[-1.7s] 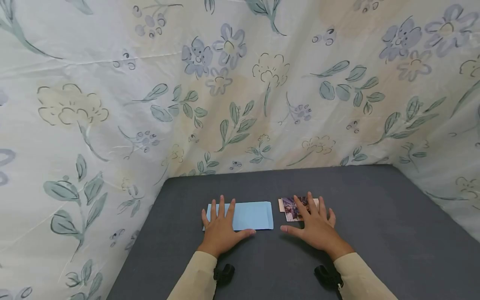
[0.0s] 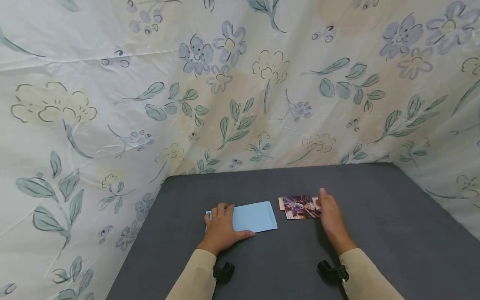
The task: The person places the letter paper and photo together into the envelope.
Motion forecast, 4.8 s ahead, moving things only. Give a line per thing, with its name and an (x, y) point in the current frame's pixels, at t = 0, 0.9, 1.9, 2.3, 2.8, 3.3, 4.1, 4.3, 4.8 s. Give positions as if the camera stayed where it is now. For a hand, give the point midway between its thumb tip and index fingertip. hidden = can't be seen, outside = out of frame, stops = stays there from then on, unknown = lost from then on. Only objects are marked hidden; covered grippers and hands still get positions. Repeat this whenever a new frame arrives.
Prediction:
colorful photo: (301, 207) (291, 211) (288, 213) (287, 214) (286, 220) (285, 216) stops
left hand: (245, 219) (248, 223) (249, 223) (250, 223) (249, 225) (251, 224) stops
right hand: (324, 193) (311, 197) (305, 204) (303, 205) (299, 212) (297, 211) stops

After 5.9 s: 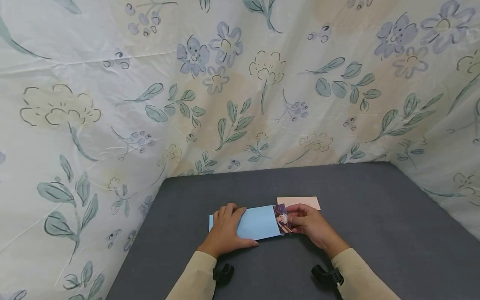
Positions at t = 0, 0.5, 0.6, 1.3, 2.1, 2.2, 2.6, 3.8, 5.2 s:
right hand: (288, 215) (287, 216) (287, 216) (286, 218) (282, 220) (282, 220) (282, 219) (324, 194) (315, 194)

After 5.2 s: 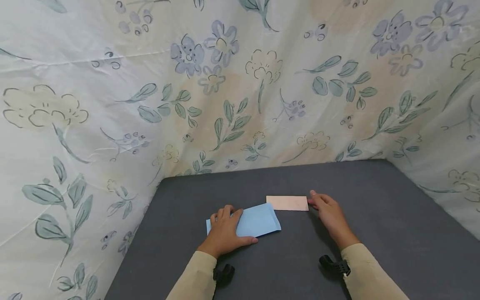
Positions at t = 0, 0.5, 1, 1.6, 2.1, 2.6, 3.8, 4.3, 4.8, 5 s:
pale pink folded letter paper: (287, 203) (280, 205) (278, 205) (283, 203) (293, 198) (291, 199) (288, 204) (284, 211) stops
right hand: (313, 194) (310, 195) (302, 201) (302, 203) (313, 197) (312, 197) (307, 200) (301, 203) stops

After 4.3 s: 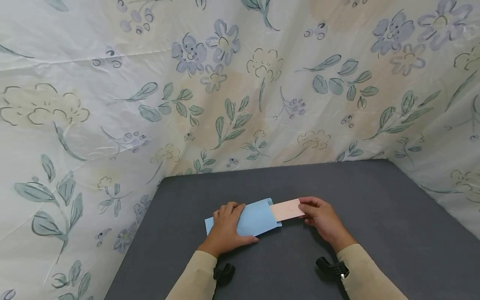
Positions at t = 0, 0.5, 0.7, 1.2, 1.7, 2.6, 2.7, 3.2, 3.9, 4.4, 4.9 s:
pale pink folded letter paper: (283, 210) (283, 211) (282, 210) (276, 212) (272, 216) (269, 222) (269, 222) (263, 225) (262, 224) hidden hidden
right hand: (300, 203) (299, 203) (299, 203) (295, 207) (292, 211) (288, 215) (288, 216) (284, 220) (282, 219) (282, 220) (291, 210)

